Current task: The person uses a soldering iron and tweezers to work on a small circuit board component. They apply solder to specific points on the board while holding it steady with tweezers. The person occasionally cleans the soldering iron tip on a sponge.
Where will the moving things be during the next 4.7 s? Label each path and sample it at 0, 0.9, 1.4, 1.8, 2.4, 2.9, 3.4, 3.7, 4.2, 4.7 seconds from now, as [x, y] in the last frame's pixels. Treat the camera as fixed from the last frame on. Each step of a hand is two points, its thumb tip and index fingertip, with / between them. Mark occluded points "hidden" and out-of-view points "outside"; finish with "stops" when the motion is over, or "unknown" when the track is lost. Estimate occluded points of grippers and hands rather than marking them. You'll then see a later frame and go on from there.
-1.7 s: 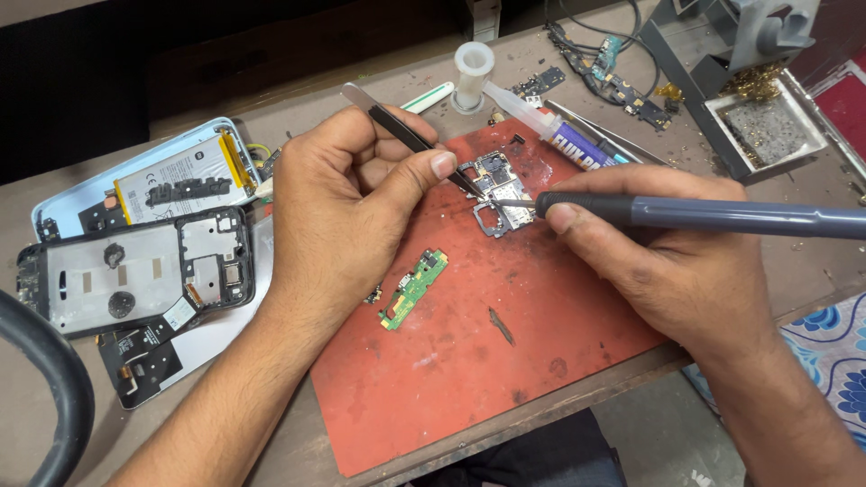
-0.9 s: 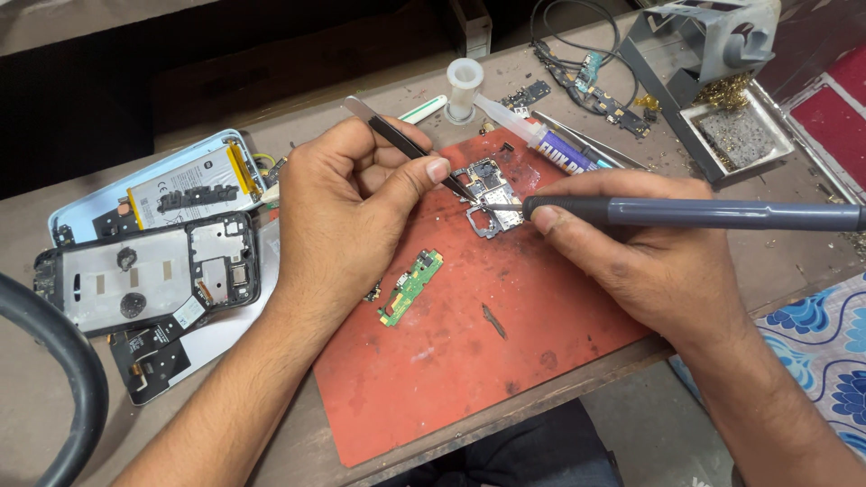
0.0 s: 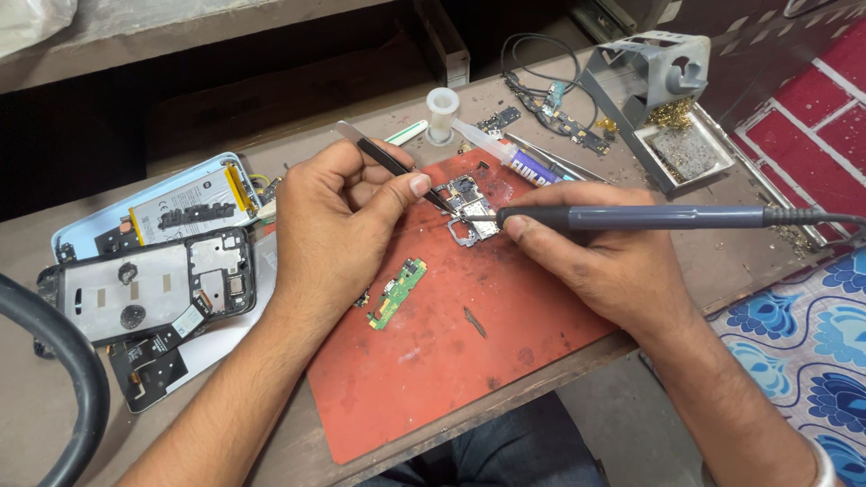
blue-gray soldering iron: [622, 218] [623, 218] [630, 217] [750, 206] outside [840, 144] [841, 149] [832, 152] [850, 141] outside
black tweezers with silver end: [392, 165] [392, 165] [392, 166] [396, 152] [633, 42] [693, 37] [711, 25] stops
left hand: [419, 181]/[408, 176] [419, 180]/[408, 176] [422, 179]/[409, 175] [428, 169]/[417, 159] [660, 64]/[648, 49] [699, 57]/[706, 21] [720, 46]/[728, 29] stops
right hand: [515, 225]/[516, 208] [517, 226]/[516, 208] [524, 222]/[520, 204] [615, 183]/[605, 157] [767, 125]/[764, 125] [743, 120]/[749, 110] [746, 121]/[755, 107] [748, 121]/[758, 104] [763, 110]/[768, 103] [778, 114]/[783, 105]

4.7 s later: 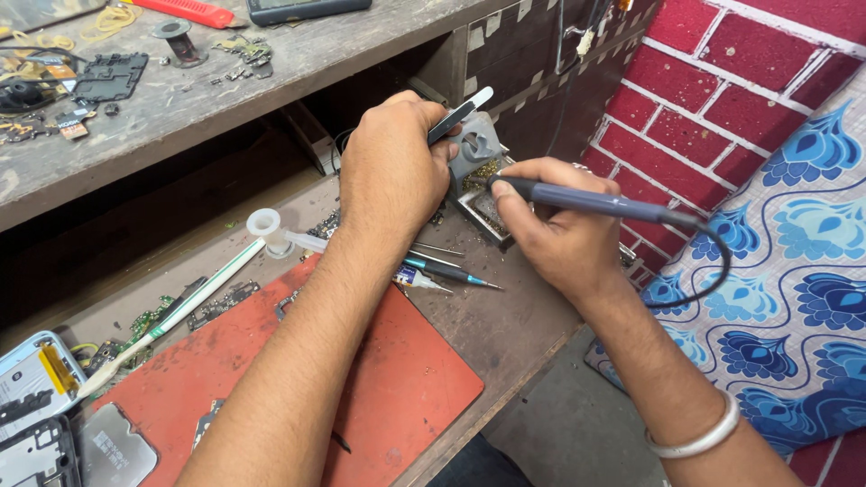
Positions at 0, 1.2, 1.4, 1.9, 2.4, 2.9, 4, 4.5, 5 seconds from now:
blue-gray soldering iron: [568, 198] [549, 197] [557, 193] [551, 194] [558, 190] [563, 188] stops

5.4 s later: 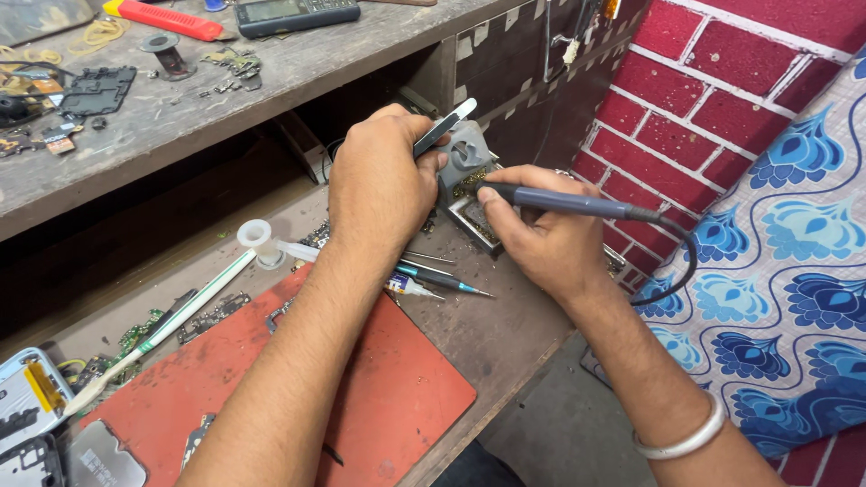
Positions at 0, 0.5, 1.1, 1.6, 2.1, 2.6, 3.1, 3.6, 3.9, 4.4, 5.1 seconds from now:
blue-gray soldering iron: [551, 200] [549, 201] [547, 196] [548, 200] [627, 176] [546, 212] [425, 279] [394, 306] [385, 313] [385, 322] [387, 322]
black tweezers with silver end: [425, 141] [429, 140] [425, 141] [427, 142] [389, 135] [192, 240] [171, 300] [168, 320] [169, 331] [170, 337] [168, 339]
left hand: [441, 153]/[442, 139] [441, 152]/[444, 136] [442, 153]/[444, 137] [442, 154]/[443, 138] [422, 140]/[410, 116] [220, 267]/[234, 241] [206, 318]/[188, 309] [202, 326]/[172, 344] [198, 335]/[173, 346] [200, 340]/[176, 352] [199, 342]/[174, 353]
right hand: [487, 193]/[491, 180] [487, 193]/[490, 180] [487, 192]/[489, 179] [488, 189]/[494, 177] [558, 176]/[545, 178] [507, 200]/[496, 216] [338, 307]/[330, 287] [312, 341]/[309, 320] [303, 350]/[304, 332] [304, 355]/[303, 335] [307, 356]/[306, 336]

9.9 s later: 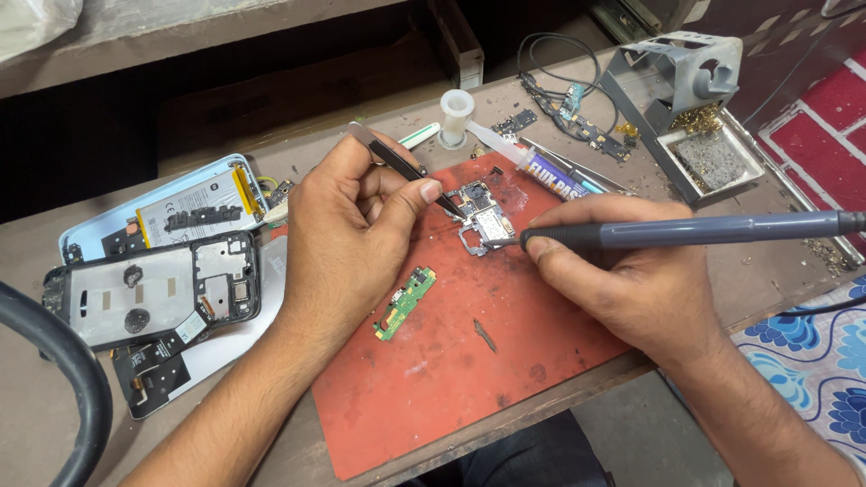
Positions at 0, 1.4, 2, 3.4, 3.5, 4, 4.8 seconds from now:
right hand: [541, 245]/[540, 231] [540, 248]/[540, 228] [541, 252]/[539, 231] [539, 248]/[539, 228] [540, 242]/[538, 222] [532, 242]/[535, 220] [529, 241]/[532, 216]

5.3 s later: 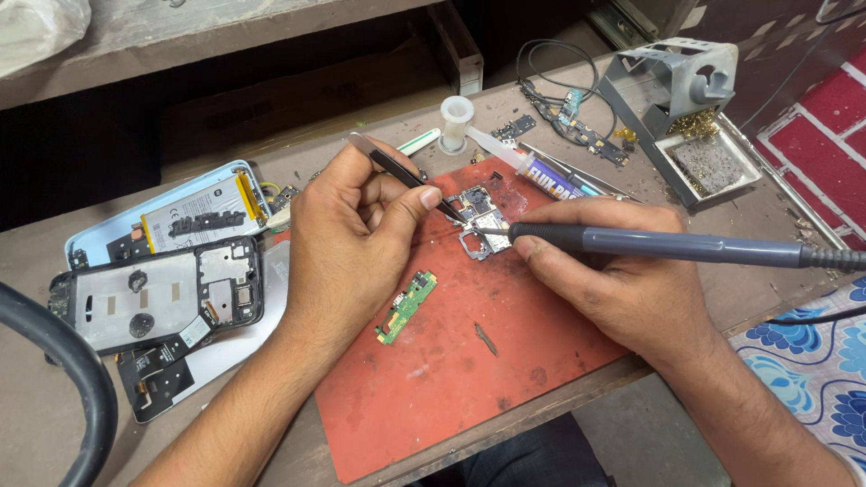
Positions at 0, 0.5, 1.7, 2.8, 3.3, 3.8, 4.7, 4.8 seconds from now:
blue-gray soldering iron: [640, 243] [641, 244] [643, 243] [655, 251] stops
right hand: [527, 248]/[532, 220] [528, 246]/[532, 221] [530, 248]/[533, 224] [538, 257]/[536, 236] stops

